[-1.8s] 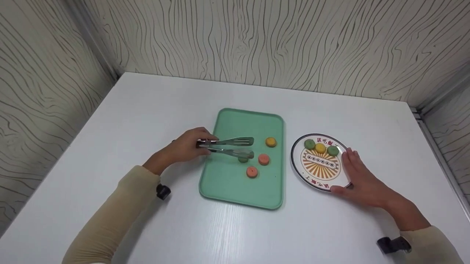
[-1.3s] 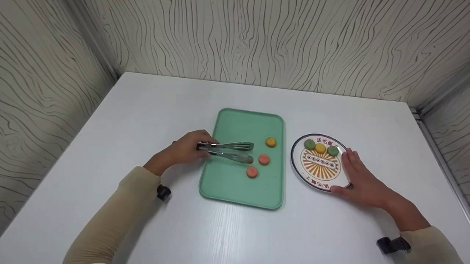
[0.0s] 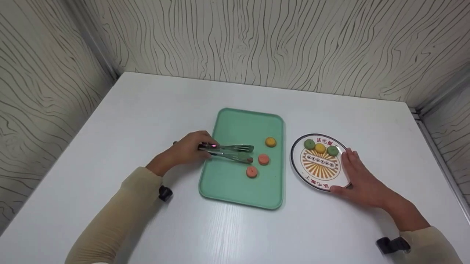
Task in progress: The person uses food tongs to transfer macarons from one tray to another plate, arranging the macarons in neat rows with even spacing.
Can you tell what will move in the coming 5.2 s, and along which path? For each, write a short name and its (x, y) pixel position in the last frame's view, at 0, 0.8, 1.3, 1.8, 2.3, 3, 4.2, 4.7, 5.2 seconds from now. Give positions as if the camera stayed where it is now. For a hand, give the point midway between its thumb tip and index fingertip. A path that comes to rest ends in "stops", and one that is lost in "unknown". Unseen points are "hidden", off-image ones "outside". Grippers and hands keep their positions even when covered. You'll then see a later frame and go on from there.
metal food tongs: (222, 150) (222, 150) (222, 150) (222, 147) (225, 144) (232, 141) (259, 138) (269, 139) (279, 140)
green macaron: (243, 156) (244, 155) (244, 154) (245, 151) (248, 148) (255, 144) (283, 143) (292, 144) (304, 145)
left hand: (222, 159) (221, 159) (221, 158) (221, 155) (223, 152) (230, 148) (257, 144) (265, 144) (275, 146)

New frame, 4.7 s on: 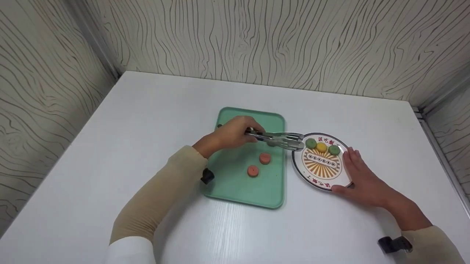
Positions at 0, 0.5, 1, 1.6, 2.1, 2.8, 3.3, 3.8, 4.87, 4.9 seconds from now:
metal food tongs: (270, 138) (281, 139) (290, 139) (301, 142) (308, 147) (314, 149) (316, 150) stops
green macaron: (294, 143) (305, 144) (315, 145) (326, 148) (331, 153) (334, 156) (335, 157) stops
left hand: (267, 143) (276, 145) (285, 145) (295, 147) (301, 152) (307, 154) (309, 154) (311, 155) stops

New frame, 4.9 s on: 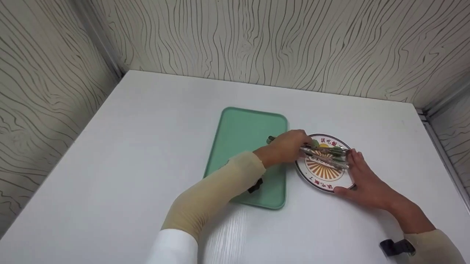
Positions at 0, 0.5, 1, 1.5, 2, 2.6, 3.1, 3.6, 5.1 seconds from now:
metal food tongs: (319, 153) (320, 151) (316, 148) (311, 148) (302, 148) (291, 149) (282, 149) (274, 149) (243, 157)
left hand: (315, 158) (315, 156) (310, 153) (306, 153) (296, 154) (284, 154) (277, 155) (268, 155) (239, 164)

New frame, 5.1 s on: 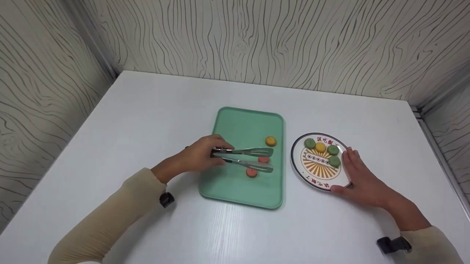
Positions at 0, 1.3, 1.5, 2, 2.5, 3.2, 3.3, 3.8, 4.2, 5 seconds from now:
metal food tongs: (239, 157) (228, 164) (228, 164) (229, 164) (229, 164) (230, 164) (230, 162) (233, 159) (236, 157) (244, 149)
pink macaron: (251, 172) (251, 172) (251, 172) (253, 170) (254, 170) (254, 169) (254, 168) (257, 165) (260, 162) (268, 154)
left hand: (235, 164) (226, 171) (226, 170) (228, 170) (228, 171) (229, 171) (228, 171) (230, 166) (232, 163) (240, 157)

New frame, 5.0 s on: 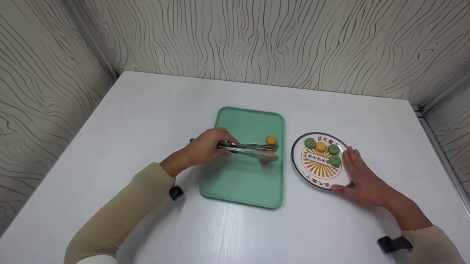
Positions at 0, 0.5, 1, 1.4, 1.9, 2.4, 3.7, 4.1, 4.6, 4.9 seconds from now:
metal food tongs: (245, 149) (255, 145) (264, 143) (274, 144) (283, 144) (292, 146) (302, 148) stops
pink macaron: (268, 154) (278, 150) (288, 149) (298, 148) (307, 149) (315, 152) (321, 155) stops
left hand: (240, 156) (250, 153) (260, 150) (268, 150) (277, 150) (285, 151) (295, 152) stops

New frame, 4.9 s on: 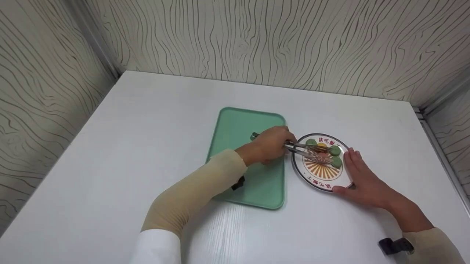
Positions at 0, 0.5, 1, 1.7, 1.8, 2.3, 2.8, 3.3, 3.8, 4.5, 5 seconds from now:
metal food tongs: (304, 150) (303, 150) (303, 149) (300, 142) (298, 142) (287, 141) (279, 144) (270, 145) (258, 146) (251, 148) (246, 151)
left hand: (296, 153) (297, 154) (298, 153) (294, 148) (292, 148) (282, 147) (273, 150) (265, 152) (255, 152) (248, 154) (243, 157)

